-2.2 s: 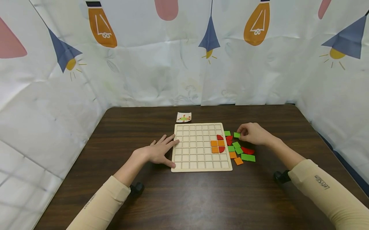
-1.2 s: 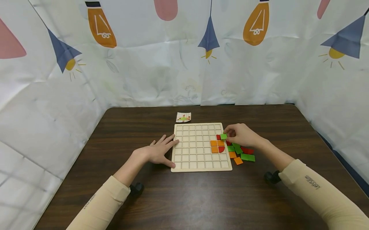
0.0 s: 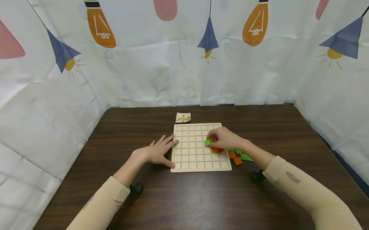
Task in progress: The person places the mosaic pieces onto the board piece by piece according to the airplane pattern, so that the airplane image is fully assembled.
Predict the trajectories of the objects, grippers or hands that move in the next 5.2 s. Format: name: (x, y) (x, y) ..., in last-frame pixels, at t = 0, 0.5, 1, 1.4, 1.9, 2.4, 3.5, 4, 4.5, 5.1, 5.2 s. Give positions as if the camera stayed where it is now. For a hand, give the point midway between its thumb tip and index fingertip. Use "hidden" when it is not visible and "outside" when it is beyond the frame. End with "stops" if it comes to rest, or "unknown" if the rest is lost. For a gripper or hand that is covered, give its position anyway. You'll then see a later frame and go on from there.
green square tile: (236, 146) (236, 146) (236, 146) (236, 146) (236, 146) (235, 145) (236, 137) (228, 137) (219, 141) (210, 147) (209, 148)
right hand: (203, 144) (201, 144) (205, 143) (214, 141) (226, 141) (232, 144) (234, 139) (226, 139) (216, 143) (207, 149) (206, 150)

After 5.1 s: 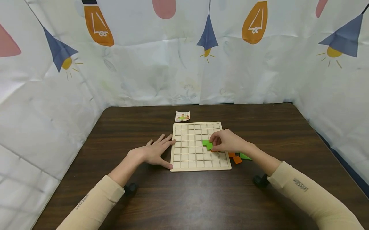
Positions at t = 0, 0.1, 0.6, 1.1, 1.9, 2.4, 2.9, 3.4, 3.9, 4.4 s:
green square tile: (226, 132) (226, 132) (226, 132) (226, 132) (226, 132) (228, 131) (229, 131) (229, 130) (222, 132) (214, 136)
right hand: (206, 148) (205, 149) (202, 151) (205, 148) (223, 131) (225, 131) (227, 132) (227, 131) (219, 132) (211, 136)

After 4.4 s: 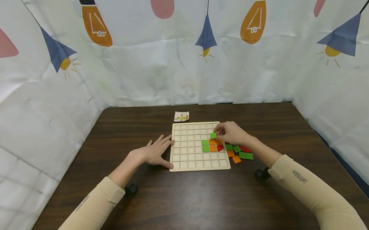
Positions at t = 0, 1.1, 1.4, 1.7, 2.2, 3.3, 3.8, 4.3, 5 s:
green square tile: (213, 135) (200, 142) stops
right hand: (210, 136) (196, 143) (194, 144) (193, 144) (194, 145) (217, 143) (224, 146) (227, 143) (228, 143)

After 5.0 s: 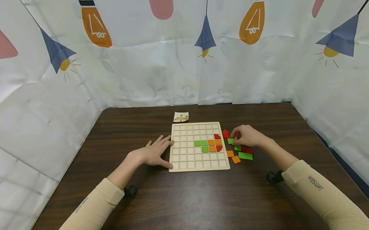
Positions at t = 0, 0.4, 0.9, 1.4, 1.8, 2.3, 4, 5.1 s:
green square tile: (231, 141) (231, 141) (231, 141) (228, 139) (221, 140) (213, 141) (197, 150) (198, 150)
right hand: (227, 143) (227, 143) (228, 143) (225, 141) (218, 141) (210, 143) (193, 152) (220, 143)

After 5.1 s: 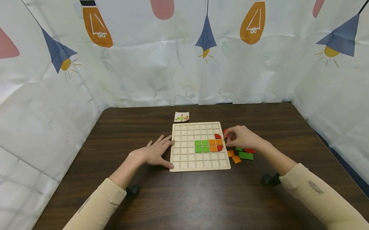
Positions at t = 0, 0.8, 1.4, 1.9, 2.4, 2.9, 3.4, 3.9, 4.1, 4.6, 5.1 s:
green square tile: (239, 149) (239, 147) (235, 144) (235, 143) (234, 140) (228, 139) (219, 141) (209, 142) (207, 142) (198, 142) (194, 142)
right hand: (221, 143) (235, 147) (231, 144) (232, 146) (232, 142) (226, 141) (216, 143) (207, 143) (204, 143) (196, 143) (189, 143)

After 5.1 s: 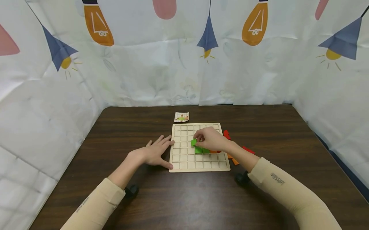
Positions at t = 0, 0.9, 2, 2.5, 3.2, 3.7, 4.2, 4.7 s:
right hand: (189, 143) (185, 145) (204, 143) (218, 146) (232, 154) (237, 160) (239, 160) (234, 156)

